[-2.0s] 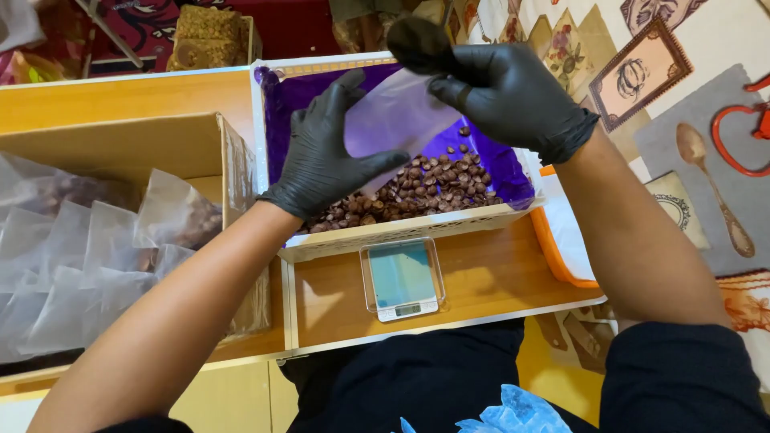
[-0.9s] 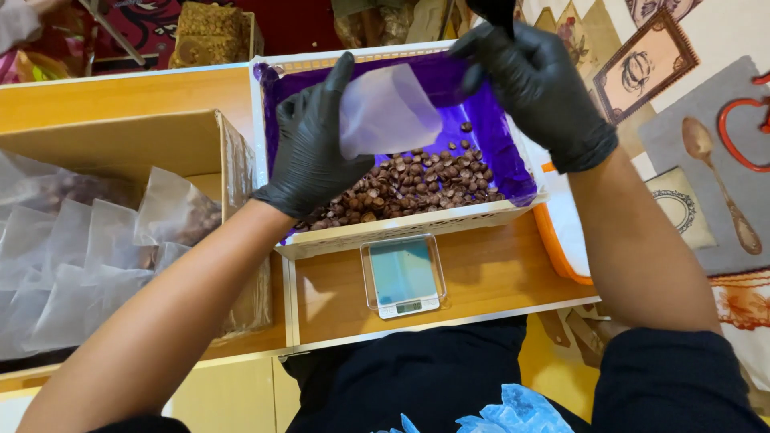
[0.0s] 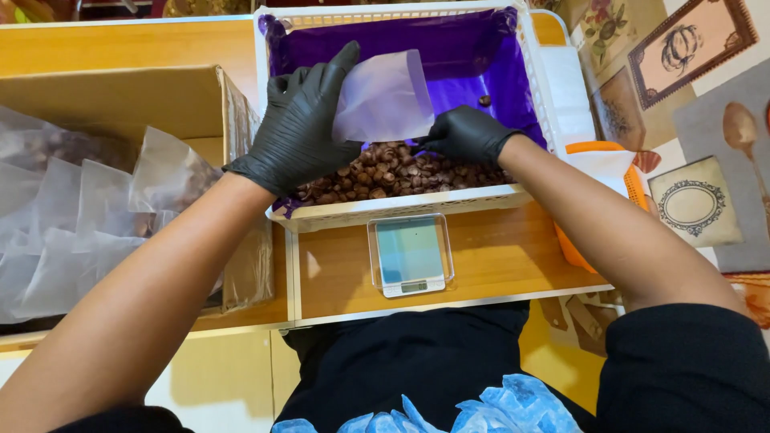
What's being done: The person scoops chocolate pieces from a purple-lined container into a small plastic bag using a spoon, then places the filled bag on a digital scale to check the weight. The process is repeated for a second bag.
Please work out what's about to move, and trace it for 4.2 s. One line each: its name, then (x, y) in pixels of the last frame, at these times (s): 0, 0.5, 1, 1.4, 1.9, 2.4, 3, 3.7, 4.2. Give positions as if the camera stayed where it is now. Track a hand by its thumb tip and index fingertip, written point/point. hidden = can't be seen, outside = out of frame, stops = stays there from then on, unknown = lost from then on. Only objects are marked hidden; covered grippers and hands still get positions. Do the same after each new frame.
translucent plastic bag: (377, 101) (372, 105) (378, 110) (394, 121) (358, 84) (316, 34) (365, 82) (377, 116) (396, 93)
black spoon: (415, 147) (427, 137) (495, 75) (448, 103) (495, 22) (450, 147) (435, 159) (490, 84) hidden
left hand: (358, 146)/(356, 51) (348, 153)/(349, 56) (362, 158)/(359, 69) (378, 172)/(386, 91) (365, 137)/(353, 54) (353, 88)/(319, 0) (357, 133)/(347, 47) (354, 159)/(366, 91) (409, 142)/(397, 83)
right hand: (427, 147)/(434, 151) (439, 136)/(427, 127) (517, 75)/(498, 64) (454, 104)/(446, 96) (502, 26)/(503, 15) (465, 142)/(463, 149) (443, 159)/(434, 156) (509, 78)/(495, 71) (454, 40)/(460, 58)

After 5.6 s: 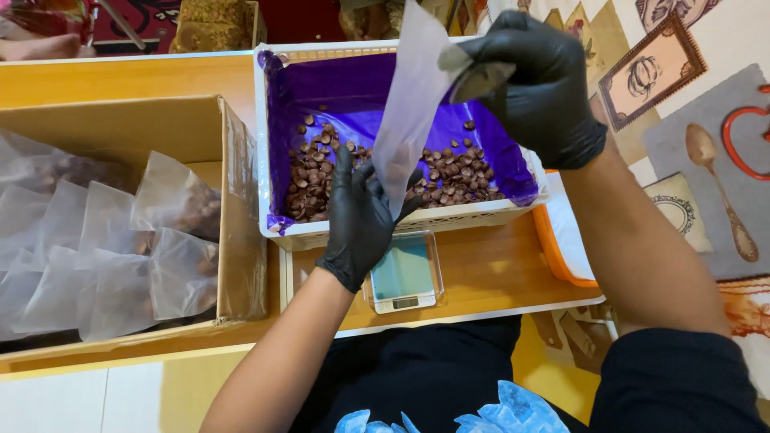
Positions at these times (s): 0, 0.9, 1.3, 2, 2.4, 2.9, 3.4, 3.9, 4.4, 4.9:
translucent plastic bag: (411, 106) (373, 138) (365, 141) (309, 113) (303, 117) (316, 119) (314, 123) (318, 126) (324, 127) (334, 124)
black spoon: (496, 72) (515, 91) (508, 110) (424, 82) (408, 114) (392, 148) (374, 141) (369, 165) (413, 159) (396, 187)
left hand: (344, 152)/(389, 151) (314, 148)/(312, 132) (302, 143)/(313, 147) (250, 150)/(257, 134) (243, 138)/(256, 129) (246, 145)/(257, 132) (244, 144)/(259, 131) (246, 151)/(264, 139) (251, 148)/(269, 137) (271, 145)/(279, 152)
right hand: (453, 71)/(452, 57) (448, 122)/(443, 105) (422, 138)/(423, 93) (441, 83)/(438, 87) (352, 150)/(342, 148) (401, 155)/(398, 157) (372, 118)/(365, 113) (388, 164)/(364, 172) (432, 159)/(418, 164) (419, 181)/(403, 181)

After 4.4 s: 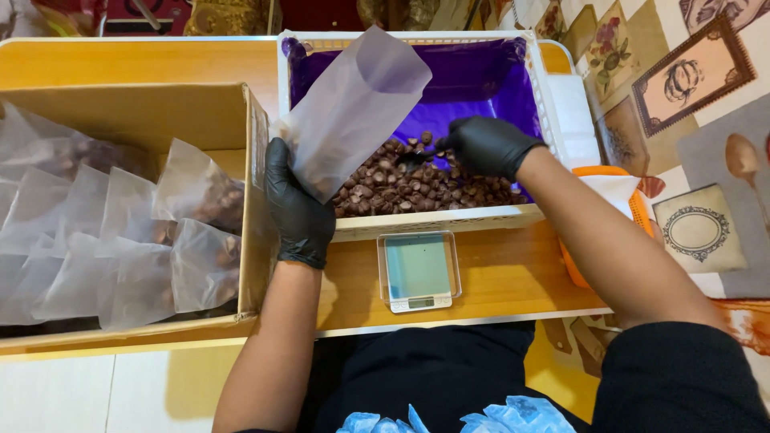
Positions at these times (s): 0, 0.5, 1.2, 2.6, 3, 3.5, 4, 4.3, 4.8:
translucent plastic bag: (351, 114) (362, 112) (379, 120) (359, 105) (363, 106) (371, 112) (383, 122) (390, 126) (394, 117)
black spoon: (436, 152) (417, 180) (520, 88) (457, 160) (446, 179) (461, 167) (543, 60) (474, 87) (442, 61)
left hand: (277, 133)/(294, 122) (297, 131)/(304, 138) (316, 139)/(320, 139) (311, 127)/(312, 141) (310, 138)/(309, 136) (322, 137)/(311, 125) (330, 144)/(326, 130) (340, 145)/(333, 126) (372, 164)/(357, 123)
right hand: (455, 152)/(440, 157) (440, 175)/(423, 174) (571, 80)/(532, 80) (475, 157)/(459, 155) (463, 181)/(445, 175) (484, 160)/(465, 157) (594, 55)/(558, 52) (513, 82)/(485, 74) (491, 51)/(456, 41)

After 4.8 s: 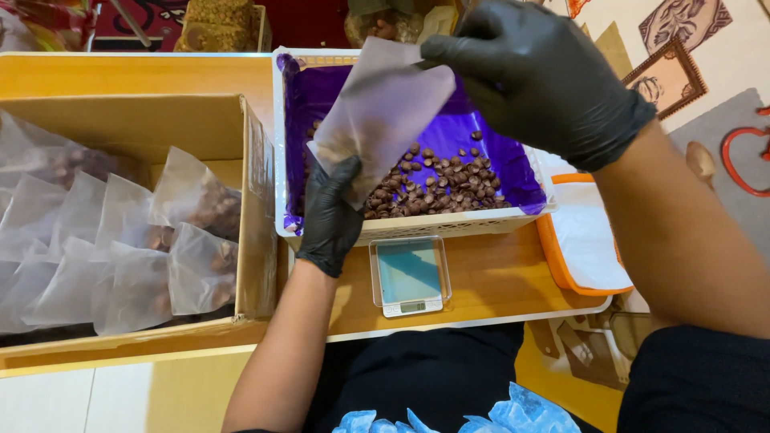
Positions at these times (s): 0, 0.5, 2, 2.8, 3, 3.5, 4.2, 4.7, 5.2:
translucent plastic bag: (378, 120) (342, 100) (360, 118) (358, 133) (358, 119) (360, 124) (365, 127) (377, 136) (376, 134)
black spoon: (419, 66) hidden (445, 151) (511, 83) (505, 92) (469, 124) (481, 76) (468, 98) (463, 106)
left hand: (358, 163)/(343, 126) (309, 144)/(315, 129) (319, 138)/(320, 132) (341, 162)/(317, 132) (342, 162)/(315, 130) (354, 162)/(316, 125) (354, 160)/(325, 135) (363, 164)/(341, 141) (321, 143)/(340, 148)

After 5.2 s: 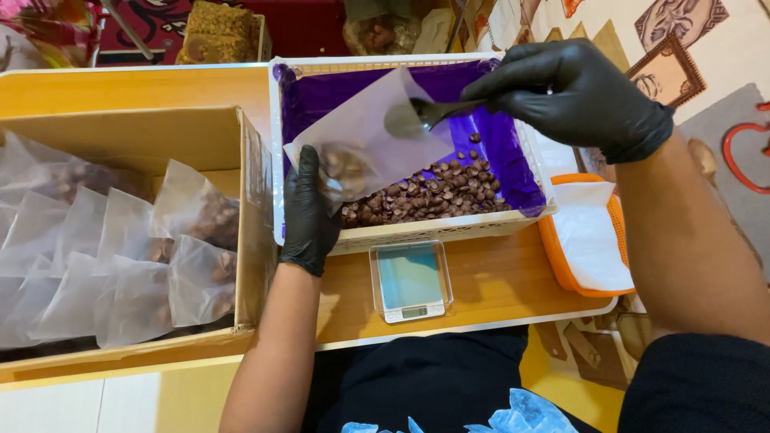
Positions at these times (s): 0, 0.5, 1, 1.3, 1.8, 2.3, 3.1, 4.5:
translucent plastic bag: (367, 138) (369, 130) (370, 136) (379, 145) (383, 145) (383, 146) (372, 137) (371, 139)
black spoon: (450, 108) (484, 71) (483, 75) (458, 130) (427, 136) (444, 126) (510, 58) (461, 154)
left hand: (313, 149)/(332, 154) (296, 146)/(315, 142) (304, 151)/(321, 148) (320, 153)/(325, 144) (314, 148)/(331, 144) (315, 150)/(329, 138) (311, 149)/(325, 139) (314, 146)/(319, 144)
right hand: (491, 97)/(469, 88) (522, 64)/(503, 57) (523, 75)/(504, 66) (490, 120)/(463, 116) (469, 125)/(455, 114) (497, 116)/(478, 98) (552, 59)/(537, 31) (485, 150)/(467, 142)

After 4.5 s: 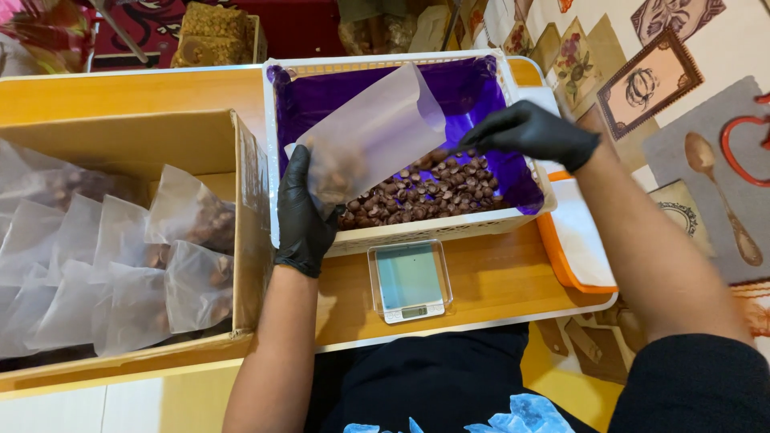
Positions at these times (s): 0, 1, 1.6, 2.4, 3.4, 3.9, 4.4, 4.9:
translucent plastic bag: (366, 137) (355, 124) (329, 117) (356, 122) (383, 143) (343, 120) (332, 120) (333, 119)
black spoon: (457, 150) (462, 30) (434, 179) (460, 143) (438, 114) (479, 48) (456, 158) (404, 189)
left hand: (309, 146)/(314, 144) (295, 151)/(310, 142) (278, 135)/(304, 144) (312, 147)/(316, 144) (334, 154)/(338, 142) (290, 148)/(312, 144) (283, 139)/(305, 146) (283, 150)/(305, 150)
right hand: (480, 146)/(463, 139) (504, 35)/(481, 29) (450, 174)/(435, 172) (483, 138)/(465, 133) (462, 112)/(449, 101) (508, 51)/(493, 43) (471, 155)/(459, 153) (415, 192)/(403, 185)

